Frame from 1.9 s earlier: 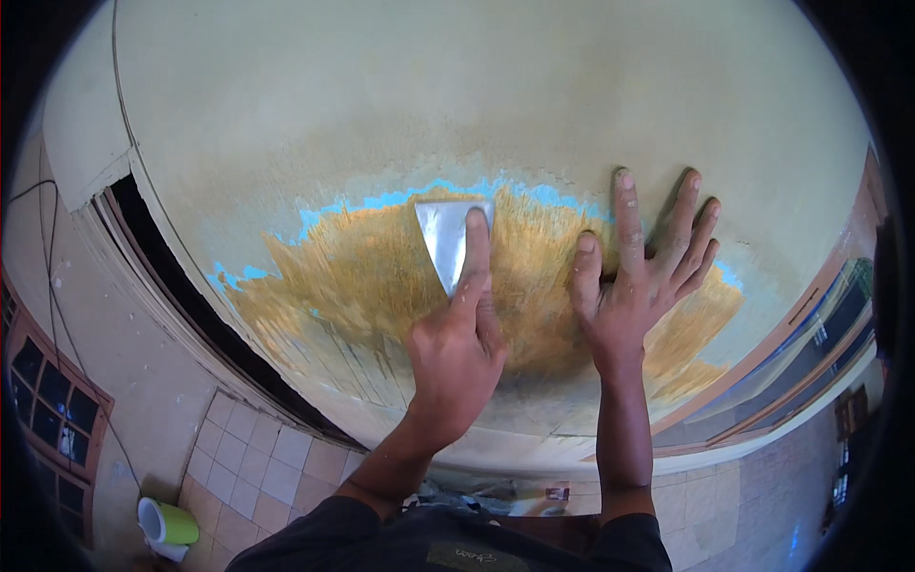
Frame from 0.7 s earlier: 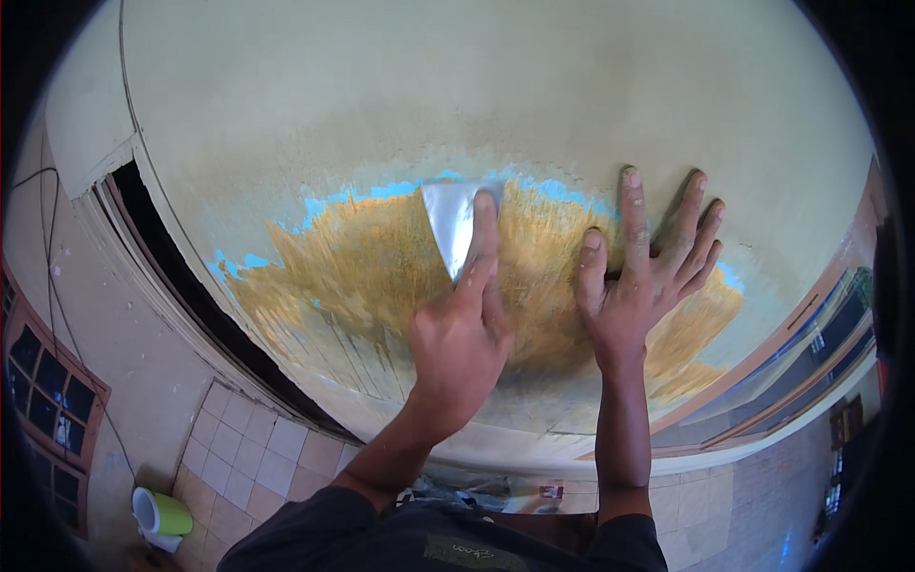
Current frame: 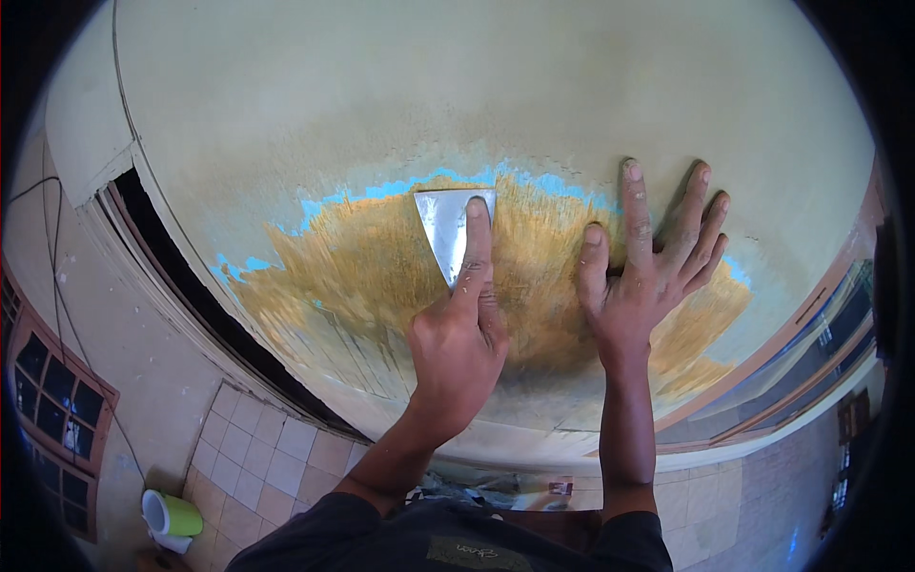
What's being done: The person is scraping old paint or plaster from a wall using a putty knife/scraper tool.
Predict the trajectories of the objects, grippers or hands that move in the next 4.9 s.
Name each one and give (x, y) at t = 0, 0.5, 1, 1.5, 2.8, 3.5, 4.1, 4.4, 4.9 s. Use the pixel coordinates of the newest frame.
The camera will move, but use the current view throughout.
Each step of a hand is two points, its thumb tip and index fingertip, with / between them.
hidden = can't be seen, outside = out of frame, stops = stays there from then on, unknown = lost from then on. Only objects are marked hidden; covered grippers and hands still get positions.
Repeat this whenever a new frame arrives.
metal putty knife with orange handle: (455, 252) (447, 230) (445, 250) (448, 236) (453, 223) (443, 240) stops
left hand: (478, 287)/(472, 198) (472, 265)/(465, 195) (469, 287)/(461, 202) (472, 293)/(467, 195) (479, 280)/(472, 187) (472, 279)/(459, 193) (475, 292)/(465, 188) (476, 288)/(464, 191) (470, 284)/(462, 197)

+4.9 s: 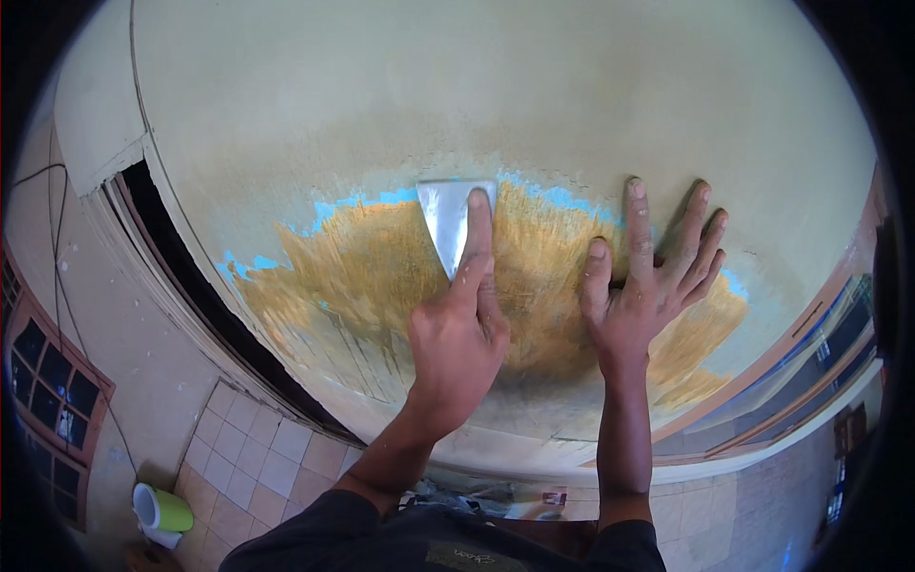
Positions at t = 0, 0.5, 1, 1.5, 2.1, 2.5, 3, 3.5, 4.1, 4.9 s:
metal putty knife with orange handle: (456, 243) (454, 248) (454, 238) (452, 244) (451, 247) (447, 219) (444, 248) (452, 251) (451, 281) (491, 272)
left hand: (479, 289)/(476, 207) (478, 280)/(477, 200) (479, 281)/(472, 202) (477, 288)/(473, 199) (476, 279)/(465, 198) (469, 271)/(467, 178) (469, 286)/(463, 199) (483, 284)/(471, 204) (467, 294)/(468, 233) (513, 297)/(518, 226)

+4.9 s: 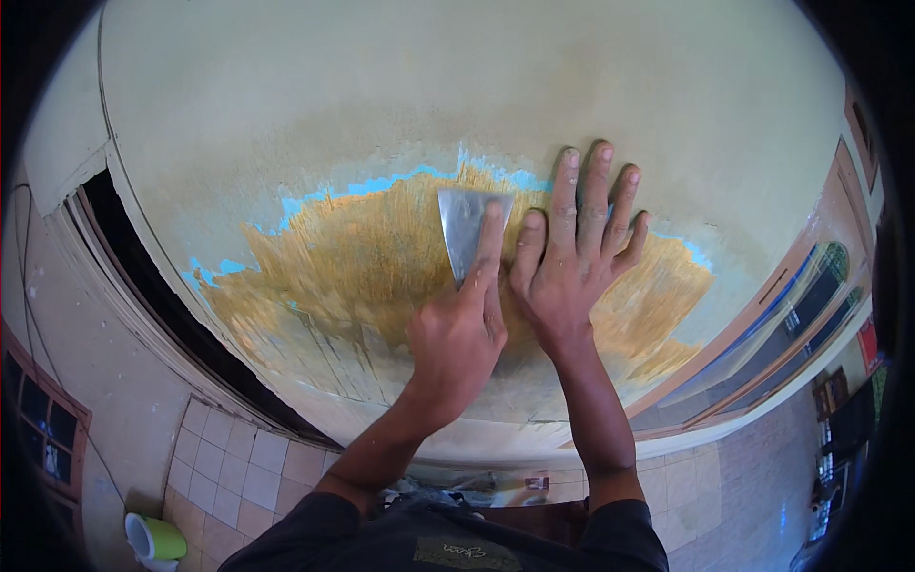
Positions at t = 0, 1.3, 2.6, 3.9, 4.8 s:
metal putty knife with orange handle: (467, 249) (508, 241) (532, 228) (563, 251) (581, 248)
left hand: (489, 273)/(493, 203) (522, 279)/(531, 205) (548, 268)/(562, 200) (571, 289)/(594, 225) (591, 282)/(609, 218)

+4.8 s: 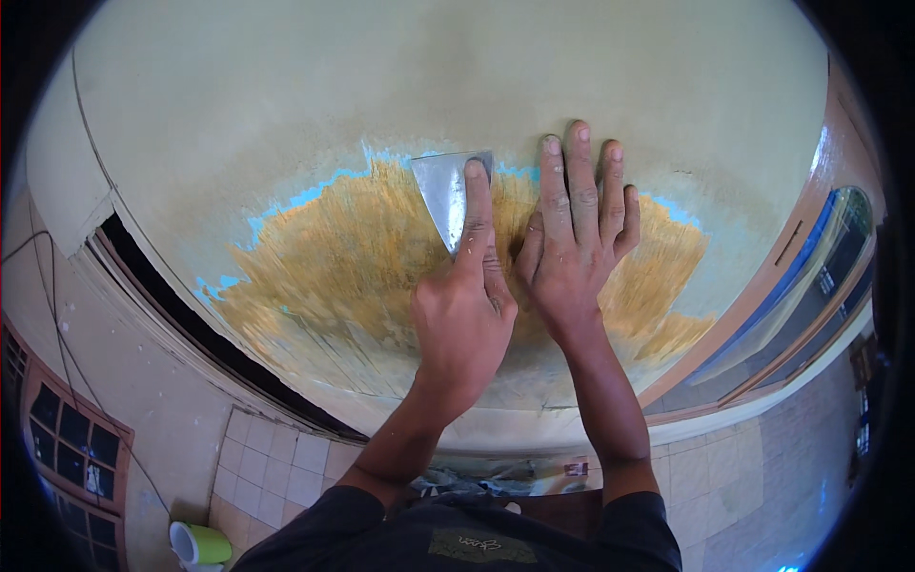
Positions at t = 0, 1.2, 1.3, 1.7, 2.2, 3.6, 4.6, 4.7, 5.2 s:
metal putty knife with orange handle: (453, 217) (465, 258) (464, 250) (449, 230) (460, 264) (493, 237) (523, 253) (524, 275) (522, 251)
left hand: (486, 254)/(474, 177) (494, 283)/(479, 208) (495, 280)/(479, 203) (485, 274)/(461, 194) (489, 292)/(471, 219) (514, 285)/(507, 203) (550, 293)/(543, 214) (549, 303)/(541, 229) (543, 297)/(543, 214)
right hand: (552, 206)/(552, 142) (557, 207)/(555, 153) (557, 205)/(557, 150) (542, 205)/(552, 147) (546, 209)/(553, 152) (567, 216)/(568, 158) unknown

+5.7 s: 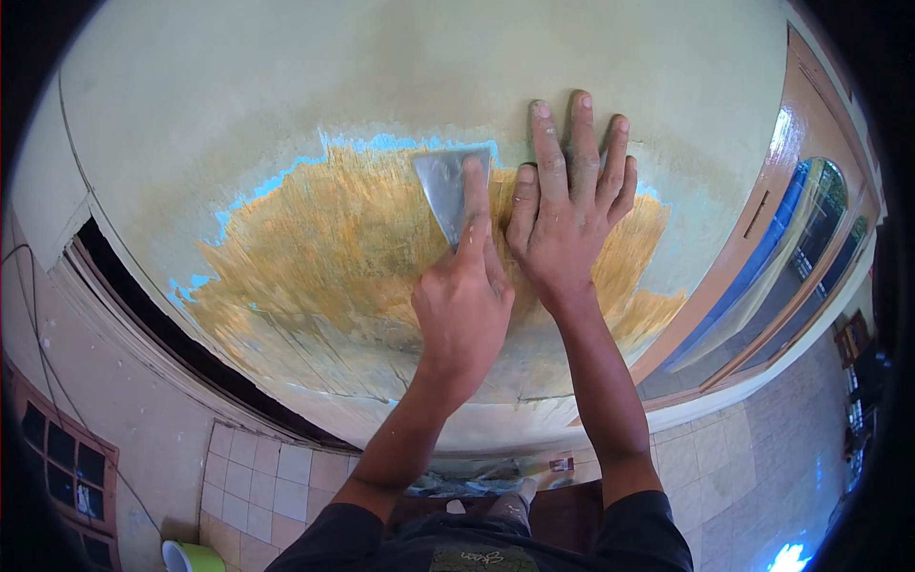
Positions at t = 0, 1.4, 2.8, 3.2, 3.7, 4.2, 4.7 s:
metal putty knife with orange handle: (453, 213) (458, 223) (446, 238) (414, 291) (430, 377) (548, 281) (517, 221)
left hand: (484, 251)/(466, 166) (489, 259)/(471, 175) (473, 261)/(460, 188) (441, 311)/(417, 250) (469, 453)/(447, 347) (455, 182)/(427, 98) (462, 153)/(443, 92)

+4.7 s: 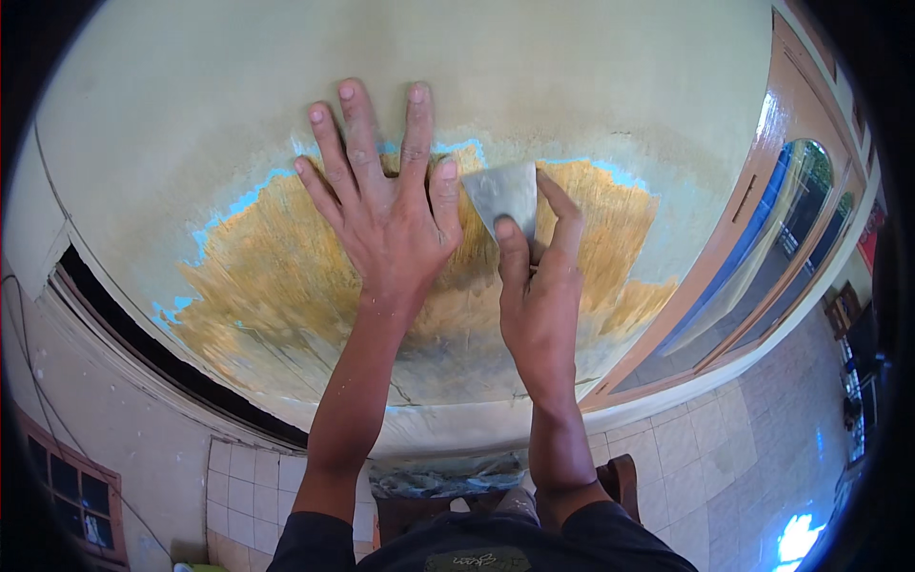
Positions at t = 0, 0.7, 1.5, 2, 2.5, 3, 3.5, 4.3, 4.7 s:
metal putty knife with orange handle: (508, 225) (509, 244) (531, 244) (526, 247) (527, 243) (526, 237) (530, 231) (531, 228) (535, 247)
left hand: (448, 157)/(423, 92) (448, 186)/(414, 123) unknown
right hand: (513, 225)/(545, 181) (505, 227)/(498, 242) (528, 219)/(512, 242) (521, 223)/(504, 240) (521, 223)/(508, 236) (522, 222)/(513, 234) (526, 217)/(520, 231) (528, 215)/(519, 226) (529, 224)/(519, 241)

